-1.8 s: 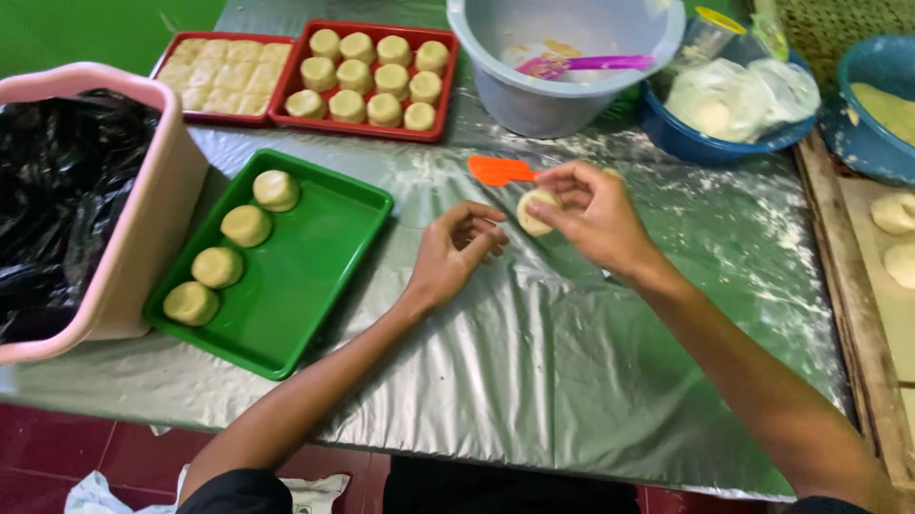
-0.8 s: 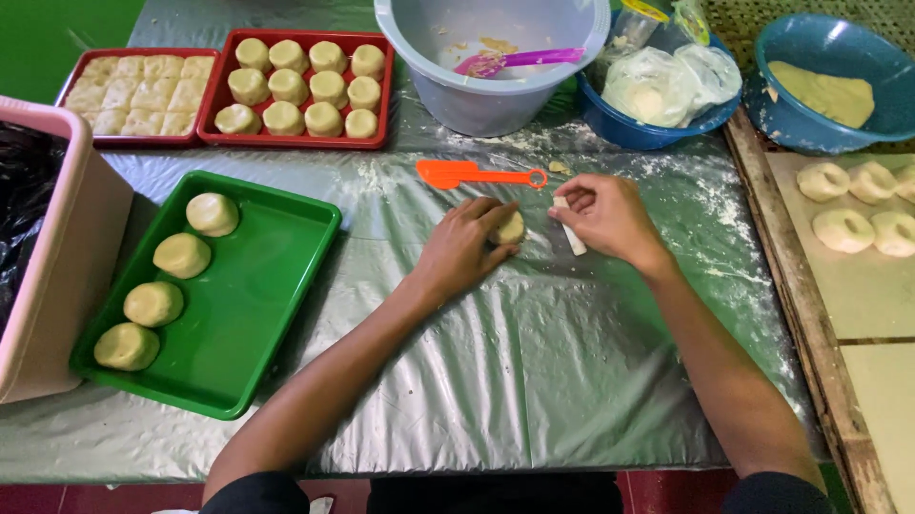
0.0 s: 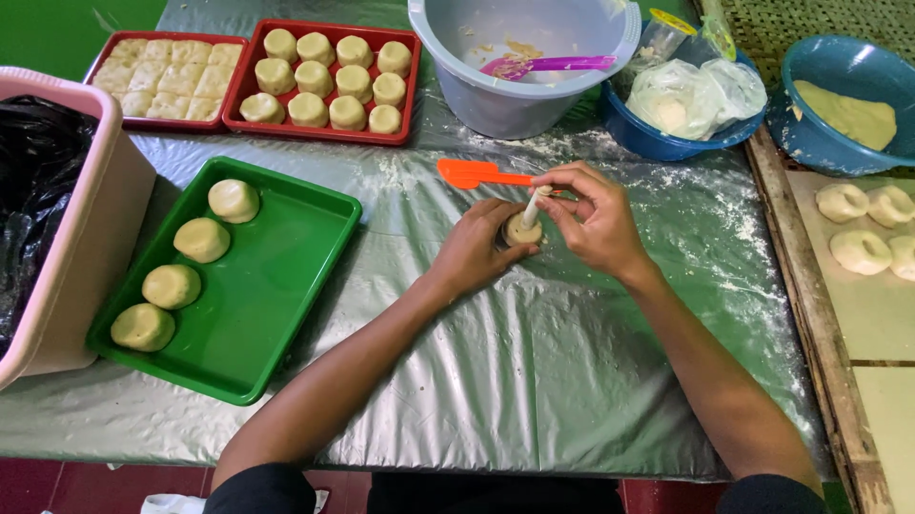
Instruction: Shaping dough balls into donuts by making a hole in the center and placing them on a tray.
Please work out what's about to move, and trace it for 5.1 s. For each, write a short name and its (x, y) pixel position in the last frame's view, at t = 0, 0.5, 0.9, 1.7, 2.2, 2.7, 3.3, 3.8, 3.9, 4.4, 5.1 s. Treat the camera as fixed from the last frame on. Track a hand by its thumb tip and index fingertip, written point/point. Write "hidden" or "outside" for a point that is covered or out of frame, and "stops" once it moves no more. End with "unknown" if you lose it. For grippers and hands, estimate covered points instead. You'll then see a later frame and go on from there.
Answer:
right hand: (537, 200)/(534, 179) (539, 206)/(532, 188) (535, 211)/(530, 191) (532, 217)/(525, 196) (530, 220)/(525, 202) (538, 218)/(527, 188) (527, 224)/(525, 204) (529, 223)/(527, 205) (531, 223)/(530, 206) (530, 228)/(532, 211) (526, 225)/(521, 211)

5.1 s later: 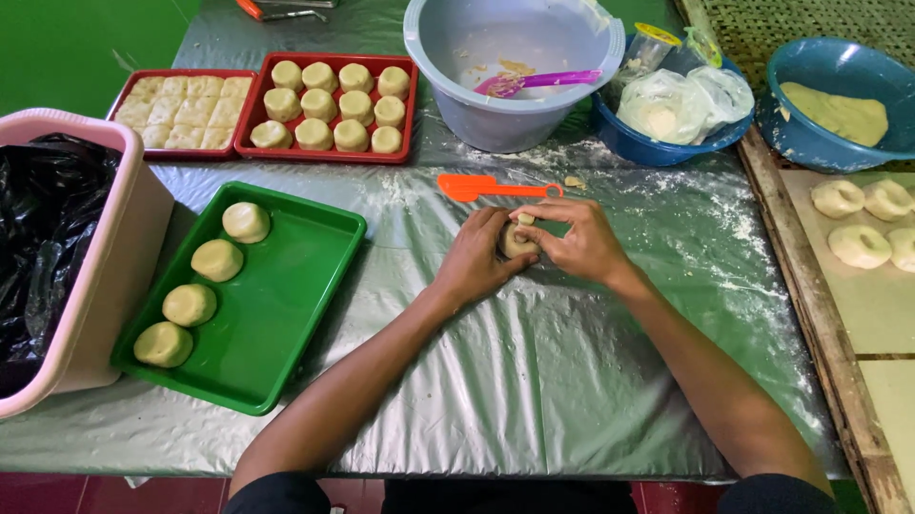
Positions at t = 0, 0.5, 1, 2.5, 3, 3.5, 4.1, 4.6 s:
pale round dough piece: (519, 241) (521, 240) (521, 236) (518, 240) (517, 224) (521, 214) (548, 193) (783, 214)
small white tube: (523, 227) (525, 226) (542, 202) (572, 241) (563, 257) stops
left hand: (534, 262)/(517, 220) (532, 262)/(517, 219) (533, 258)/(515, 217) (523, 253)/(519, 209) (519, 225)/(504, 181) (506, 207)/(504, 179) (531, 190)/(531, 163) (746, 212)/(733, 202)
right hand: (518, 231)/(512, 217) (520, 228)/(514, 215) (541, 197)/(538, 183) (556, 234)/(559, 218) (546, 220)/(537, 207) (539, 215)/(532, 206) (563, 183)/(552, 181) (795, 208)/(788, 199)

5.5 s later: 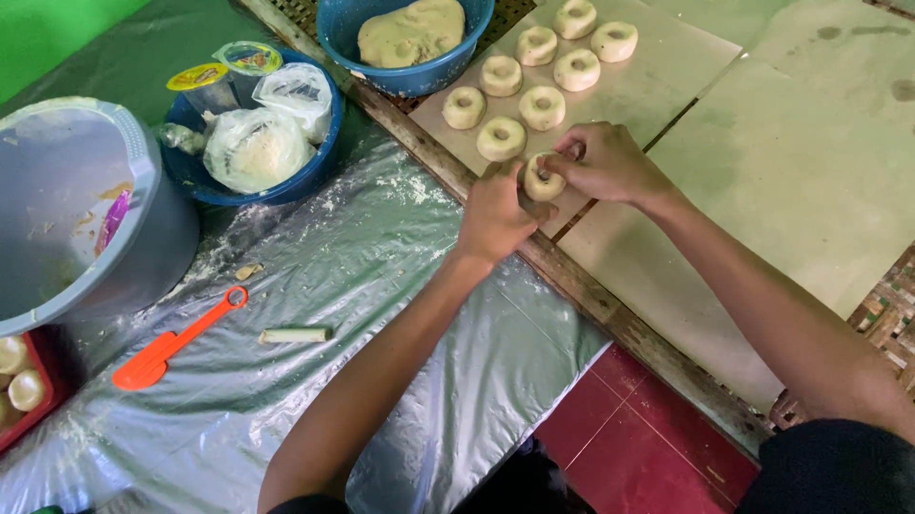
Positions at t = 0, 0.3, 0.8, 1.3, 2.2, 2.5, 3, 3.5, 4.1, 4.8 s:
left hand: (557, 209)/(530, 175) (548, 212)/(536, 164) (538, 181)/(529, 170) (505, 227)/(503, 209) (231, 492)/(230, 473) outside/(185, 499) (210, 464)/(222, 448) (251, 433)/(255, 418) (270, 420)/(266, 402) (169, 490)/(154, 471)
right hand: (546, 165)/(561, 158) (562, 163)/(557, 166) (563, 176)/(561, 169) (588, 154)/(566, 127) (261, 293)/(248, 284) (166, 365)/(155, 361) outside outside outside outside/(169, 509)

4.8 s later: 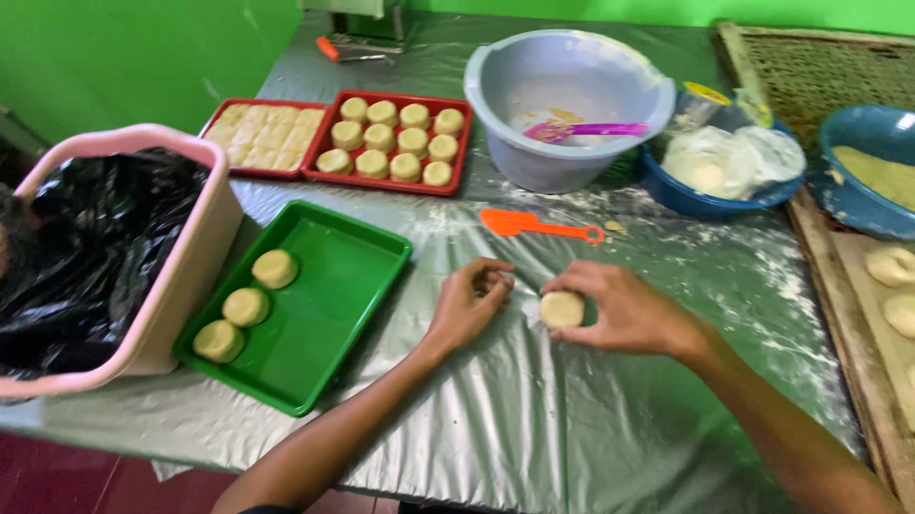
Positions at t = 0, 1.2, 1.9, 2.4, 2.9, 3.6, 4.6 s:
pale round dough piece: (562, 310) (735, 315) (735, 315) (735, 315) (735, 315) (614, 323) (596, 287)
small white tube: (623, 285) (623, 285) (623, 285) (623, 285) (623, 285) (625, 281) (616, 260)
left hand: (508, 288)/(511, 270) outside outside outside (594, 373)/(617, 327) (608, 354)/(598, 308) (600, 290)/(608, 261)

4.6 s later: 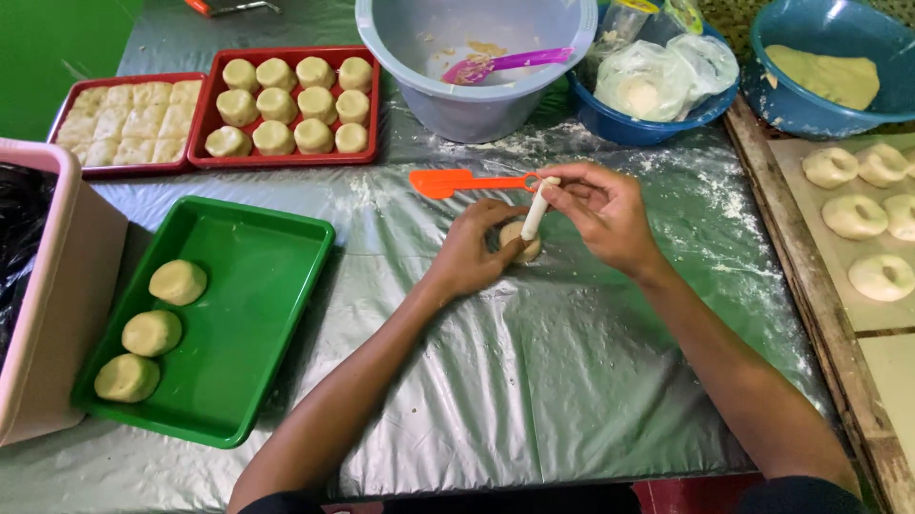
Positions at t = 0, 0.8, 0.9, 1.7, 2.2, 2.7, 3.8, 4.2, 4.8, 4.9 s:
small white tube: (538, 210) (519, 207) (521, 206) (492, 200) (488, 200) (490, 202) (522, 198) (536, 211) (519, 226) (517, 227)
left hand: (525, 244)/(529, 211) (519, 225)/(519, 208) (520, 225)/(519, 208) (501, 214)/(497, 199) (500, 213)/(494, 197) (502, 214)/(495, 196) (525, 219)/(530, 203) (487, 216)/(500, 187) (521, 263)/(516, 224) (524, 262)/(517, 223)
right hand: (544, 191)/(543, 168) (543, 189)/(545, 176) (548, 186)/(548, 175) (551, 181)/(543, 160) (553, 169)/(548, 164) (553, 176)/(551, 167) (522, 212)/(519, 168) (537, 209)/(522, 172) (529, 227)/(507, 201) (532, 226)/(508, 200)

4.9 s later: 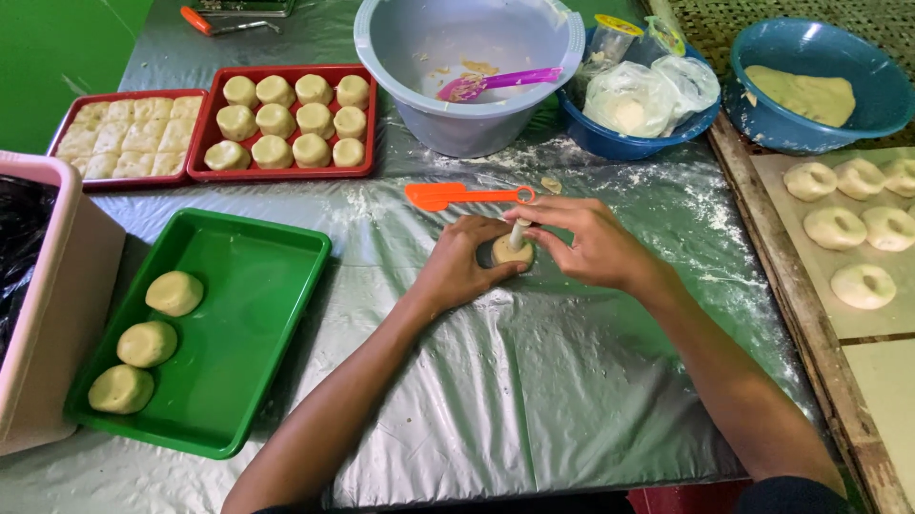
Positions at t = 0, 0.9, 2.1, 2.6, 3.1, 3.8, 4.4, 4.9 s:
right hand: (530, 234)/(507, 208) (529, 239)/(505, 223) (525, 241)/(507, 229) (546, 253)/(526, 245) (542, 241)/(536, 240) (536, 238)/(536, 239) (533, 241)/(541, 244) (538, 244)/(536, 247)

